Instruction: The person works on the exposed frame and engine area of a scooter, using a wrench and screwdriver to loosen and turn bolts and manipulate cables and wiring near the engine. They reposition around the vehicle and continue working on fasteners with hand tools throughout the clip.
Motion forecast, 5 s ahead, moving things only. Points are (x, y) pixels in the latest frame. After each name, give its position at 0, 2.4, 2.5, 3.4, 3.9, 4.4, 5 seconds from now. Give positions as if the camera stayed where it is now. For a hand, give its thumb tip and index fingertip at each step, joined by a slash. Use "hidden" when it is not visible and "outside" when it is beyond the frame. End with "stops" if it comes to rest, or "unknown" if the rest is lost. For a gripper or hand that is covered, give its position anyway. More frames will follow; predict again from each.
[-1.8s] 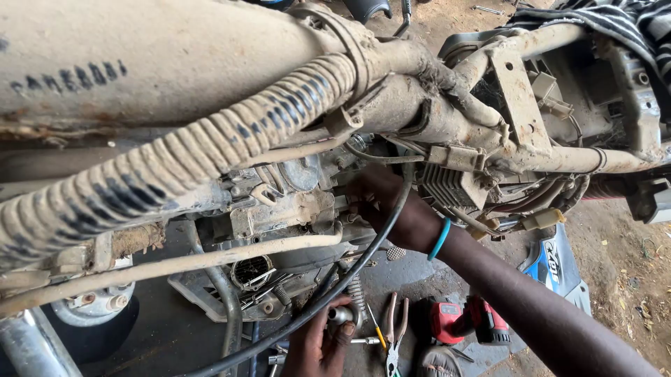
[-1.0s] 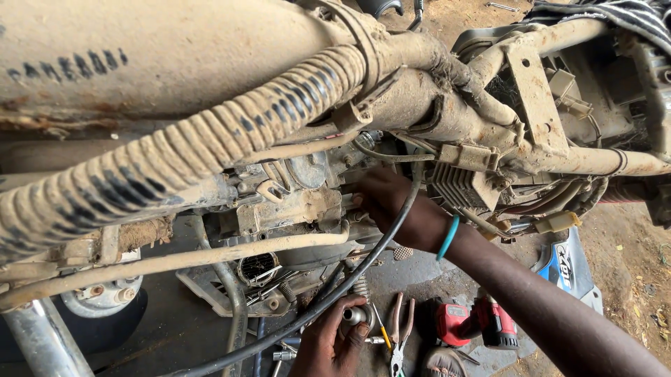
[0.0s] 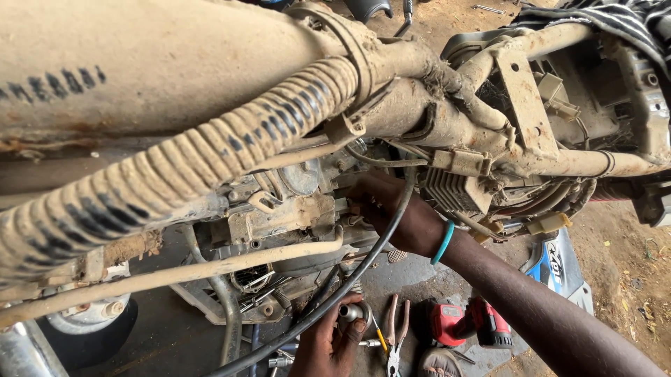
ratchet wrench with red and black handle: (349, 315) (392, 280) (385, 282) (414, 292) (397, 318) (392, 308) (390, 279)
left hand: (360, 320)/(359, 300) (379, 267)/(374, 253) (377, 248)/(379, 241) (360, 225)/(372, 221) (362, 223)/(374, 222) (361, 223)/(369, 222) (360, 223)/(356, 223)
right hand: (354, 209)/(349, 192) (407, 248)/(392, 209) (425, 256)/(412, 242) (424, 318)/(408, 290) (401, 301)/(375, 303) (390, 314)/(372, 301) (380, 318)/(385, 276)

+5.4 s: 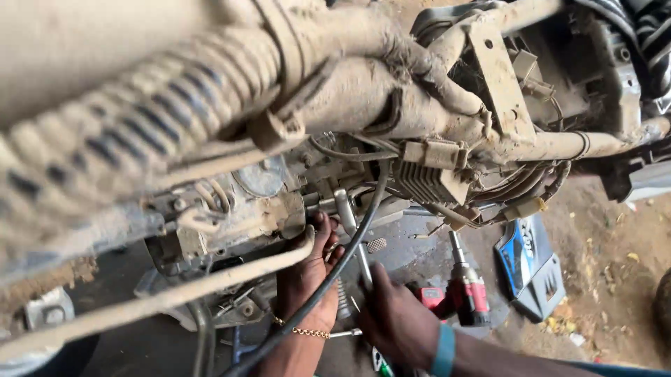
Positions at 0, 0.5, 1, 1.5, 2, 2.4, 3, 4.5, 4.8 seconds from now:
ratchet wrench with red and black handle: (367, 278) (356, 267) (361, 259) (357, 251) (363, 255) (377, 270) (380, 246) (392, 251) (390, 251)
left hand: (322, 218)/(325, 222) (322, 222)/(325, 224) (329, 229)/(330, 228) (323, 230)/(326, 225) (330, 226)/(331, 224) (338, 220)/(347, 218) (352, 216)/(346, 195) (351, 204)/(360, 192) (368, 210)/(347, 191)
right hand: (358, 315)/(365, 280) (352, 303)/(357, 275) (360, 294)/(362, 260) (361, 283)/(366, 246) (364, 282)/(371, 245) (375, 297)/(376, 285) (379, 234)/(362, 256) (380, 227)/(371, 251) (383, 244)/(374, 243)

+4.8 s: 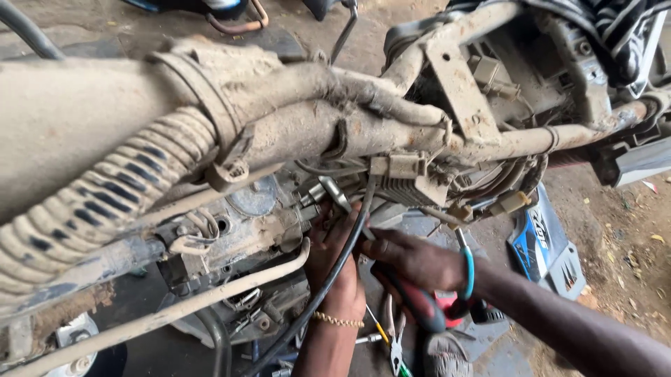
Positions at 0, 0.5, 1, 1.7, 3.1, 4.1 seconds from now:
ratchet wrench with red and black handle: (380, 254) (377, 269) (374, 267) (367, 264) (364, 252) (369, 249)
left hand: (353, 217)/(336, 201) (344, 229)/(335, 226) (336, 235)/(330, 219) (334, 222)/(332, 203) (345, 235)/(342, 222) (315, 236)/(325, 223)
right hand: (372, 248)/(367, 248) (360, 261)/(350, 247) (360, 262)/(350, 251) (355, 285)/(340, 262) (368, 281)/(358, 251) (359, 255)/(365, 269)

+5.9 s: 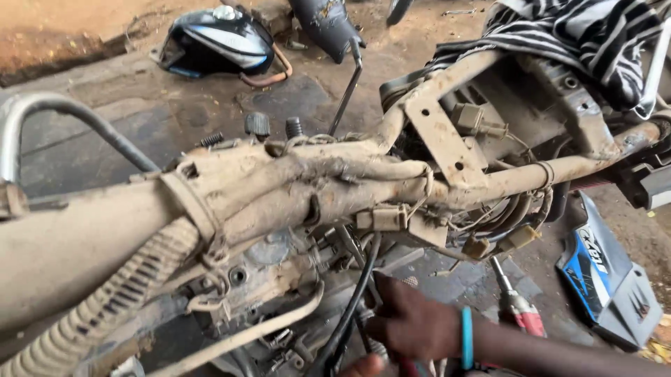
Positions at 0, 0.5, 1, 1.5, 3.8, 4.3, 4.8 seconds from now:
ratchet wrench with red and black handle: (375, 298) (378, 284) (372, 287) (383, 298) hidden hidden (389, 301)
right hand: (376, 319)/(376, 309) (380, 316)/(384, 306) (370, 319)/(359, 297) (376, 327)/(365, 307) unknown

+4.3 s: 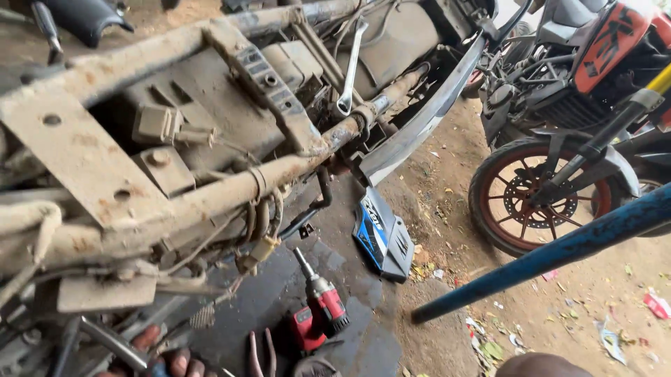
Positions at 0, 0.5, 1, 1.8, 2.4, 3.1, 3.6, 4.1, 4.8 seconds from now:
ratchet wrench with red and black handle: hidden (148, 353) (114, 373) (128, 365) (121, 358) outside hidden hidden hidden
black and white striped cloth: hidden hidden (252, 367) outside stops

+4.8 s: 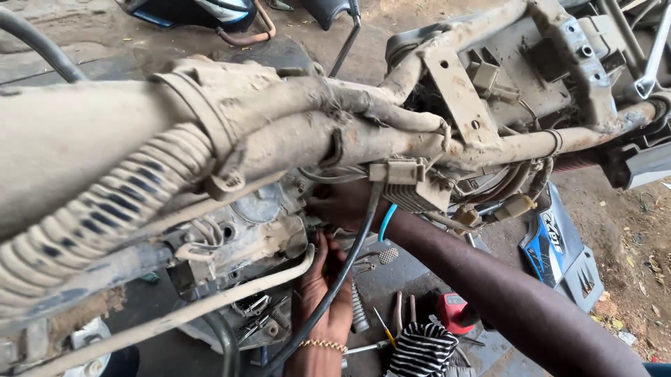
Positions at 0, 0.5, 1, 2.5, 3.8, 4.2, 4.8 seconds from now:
left hand: (319, 240)/(324, 235) (318, 229)/(319, 226) (315, 231)/(312, 230) (302, 234)/(313, 233) unknown
right hand: (307, 203)/(315, 200) (324, 226)/(310, 214) (318, 218)/(313, 205) (313, 207)/(307, 200) (323, 209)/(302, 199) (324, 213)/(305, 205) (307, 210)/(294, 198)

